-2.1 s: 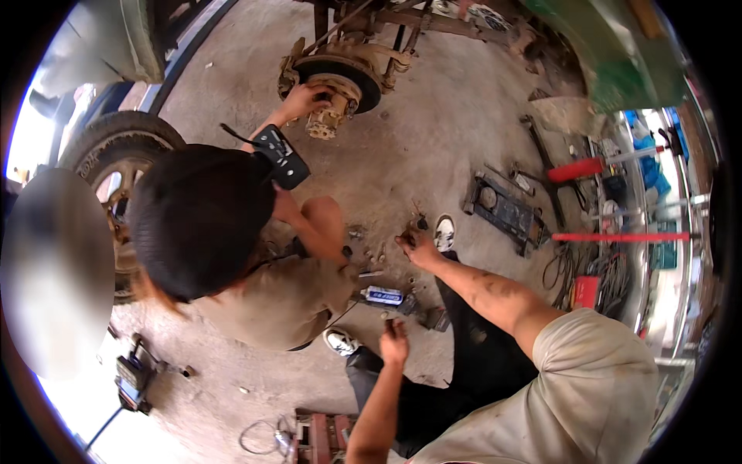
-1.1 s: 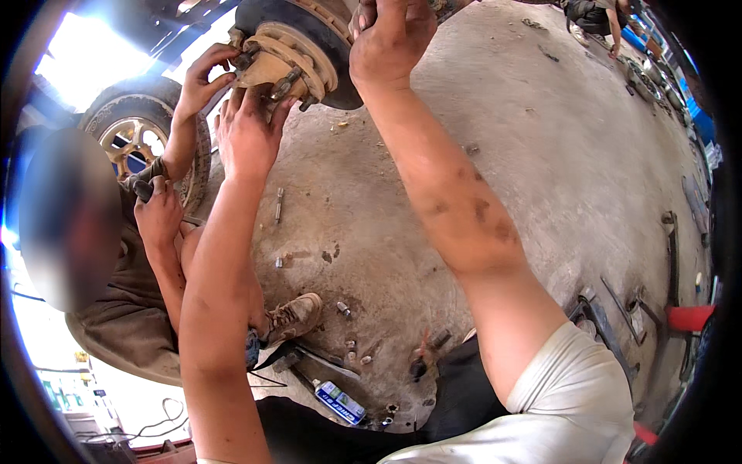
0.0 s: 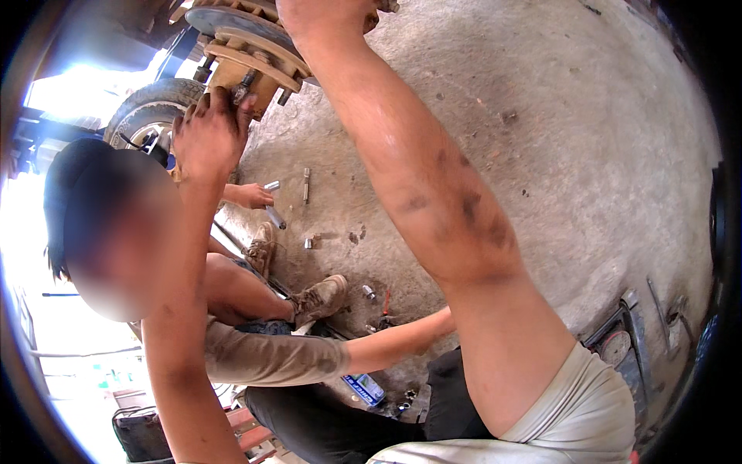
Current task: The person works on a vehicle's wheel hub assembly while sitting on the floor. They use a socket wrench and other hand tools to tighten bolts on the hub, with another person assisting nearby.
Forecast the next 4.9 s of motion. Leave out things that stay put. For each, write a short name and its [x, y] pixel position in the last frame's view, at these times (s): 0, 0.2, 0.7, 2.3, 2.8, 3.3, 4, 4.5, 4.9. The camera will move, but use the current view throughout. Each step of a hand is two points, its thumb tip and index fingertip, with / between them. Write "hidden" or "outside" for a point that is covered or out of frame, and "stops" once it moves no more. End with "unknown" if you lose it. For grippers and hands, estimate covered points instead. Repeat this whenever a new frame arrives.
wheel hub with brake disc: [247, 52] [247, 55] [246, 54] hidden hidden [306, 77] [267, 55] stops
left hand: [245, 99]/[222, 98] [248, 101]/[225, 102] [242, 103]/[222, 99] [242, 101]/[214, 96] [242, 99]/[213, 104] [265, 89]/[243, 88] [215, 76]/[197, 82] [206, 72]/[200, 80] [211, 72]/[194, 78]

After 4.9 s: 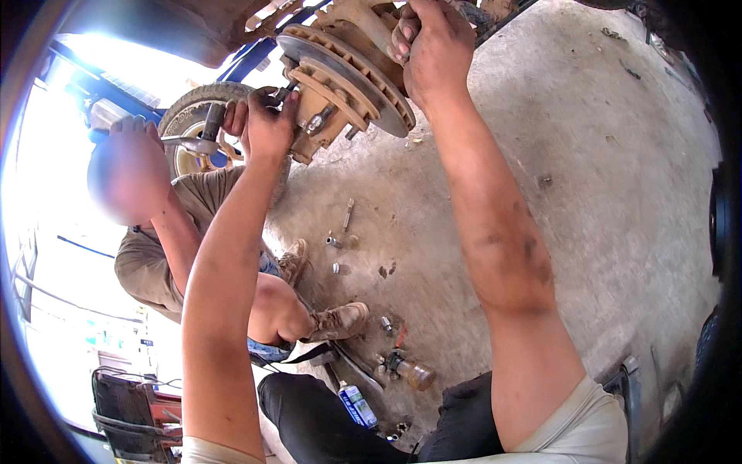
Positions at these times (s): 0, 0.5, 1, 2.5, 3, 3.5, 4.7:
wheel hub with brake disc: [336, 93] [331, 90] [333, 91] [335, 93] [333, 93] [335, 93] [311, 85]
left hand: [286, 95]/[268, 95] [282, 95]/[278, 95] [297, 118]/[281, 116] [321, 127]/[305, 121] [322, 127]/[303, 123] [323, 131]/[307, 124] [330, 133]/[313, 125]
right hand: outside/[405, 8] outside/[407, 10] outside outside outside/[410, 5] outside/[407, 5] [320, 83]/[341, 76]

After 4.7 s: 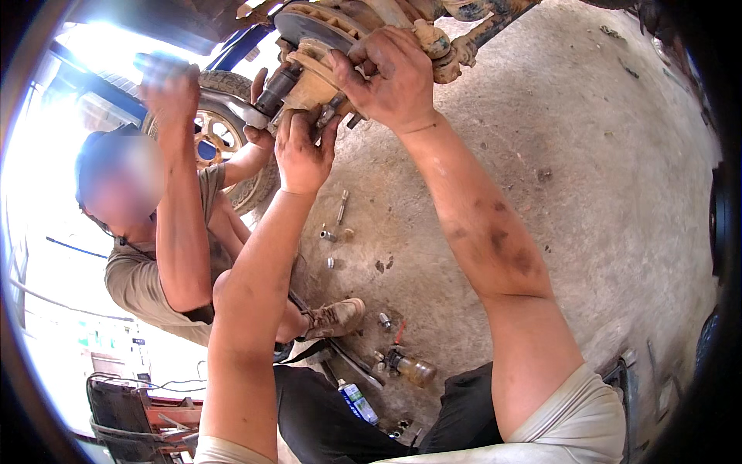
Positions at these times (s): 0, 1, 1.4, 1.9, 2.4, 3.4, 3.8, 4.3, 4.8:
wheel hub with brake disc: [319, 67] [318, 71] [326, 78] [334, 80] [329, 70] [322, 72] stops
metal lug nut: [326, 116] [327, 118] [323, 115] [310, 115] [320, 123] [319, 111] [335, 123] [337, 127] [341, 122]
left hand: [336, 120]/[317, 112] [335, 122]/[319, 115] [331, 120]/[313, 115] [325, 118]/[305, 114] [334, 125]/[312, 121] [330, 116]/[311, 108] [343, 129]/[324, 121] stops
right hand: [332, 64]/[356, 58] [334, 69]/[360, 66] [327, 56]/[338, 40] [309, 59]/[324, 52] [326, 81]/[340, 72] [319, 38]/[326, 18] [341, 75]/[365, 70] [358, 84]/[379, 84] [336, 58]/[363, 56]

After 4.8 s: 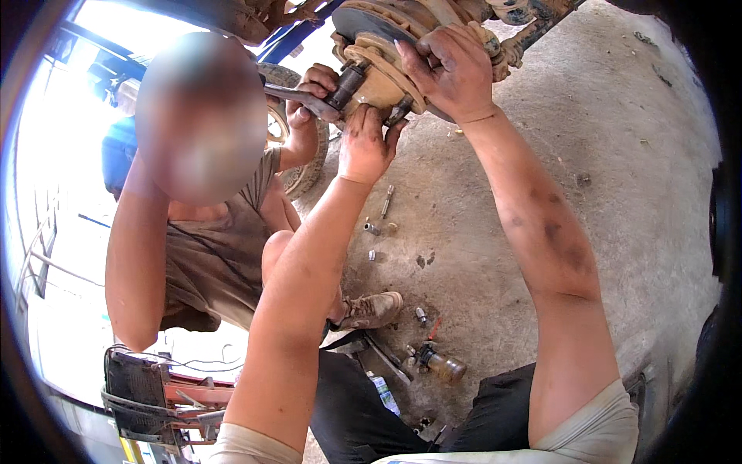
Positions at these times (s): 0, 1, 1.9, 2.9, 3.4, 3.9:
wheel hub with brake disc: [385, 67] [380, 58] [390, 59] [401, 64] [404, 66] [404, 76]
metal lug nut: [397, 114] [395, 114] [393, 113] [390, 109] [387, 110] [382, 104]
left hand: [402, 121]/[385, 112] [400, 121]/[385, 112] [399, 121]/[384, 111] [394, 117]/[378, 109] [394, 116]/[378, 107] [388, 113]/[369, 102]
right hand: [399, 52]/[424, 51] [388, 53]/[410, 45] [387, 48]/[410, 40] [384, 30]/outside [383, 26]/[386, 2] [377, 10]/[392, 5]

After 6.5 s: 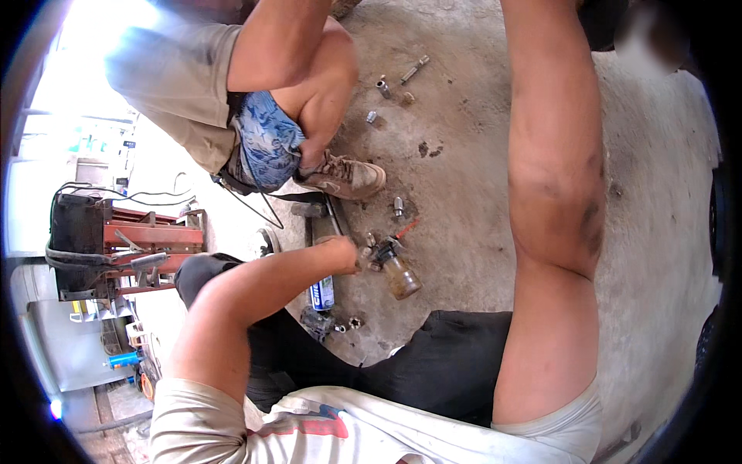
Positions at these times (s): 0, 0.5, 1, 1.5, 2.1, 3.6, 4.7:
blue and white spray can: [322, 291] [327, 290] [322, 245] [253, 228] [168, 248] [225, 285] hidden
left hand: [354, 271]/[349, 253] [341, 266]/[312, 250] [336, 229]/[307, 202] [279, 222]/[255, 179] [163, 247]/[158, 244] [195, 266]/[186, 265] outside

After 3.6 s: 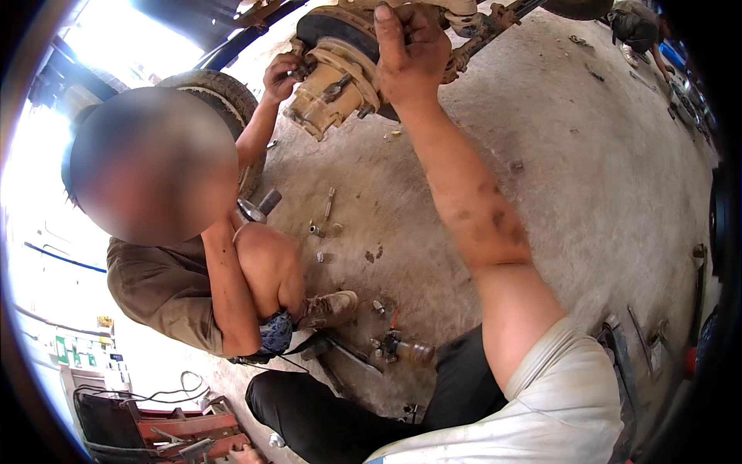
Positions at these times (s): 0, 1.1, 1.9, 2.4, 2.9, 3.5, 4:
wheel hub with brake disc: [342, 72] [363, 87] [358, 87] [358, 82] [349, 94] [402, 93] [381, 90]
metal lug nut: [332, 93] hidden hidden hidden hidden hidden [325, 116]
left hand: [241, 434]/[232, 436] [325, 99]/[309, 69] [329, 101]/[315, 84] [331, 99]/[316, 79] [327, 98]/[315, 84] [337, 100]/[320, 73] [332, 128]/[321, 116]
right hand: [377, 13]/[377, 29] outside outside outside outside outside outside

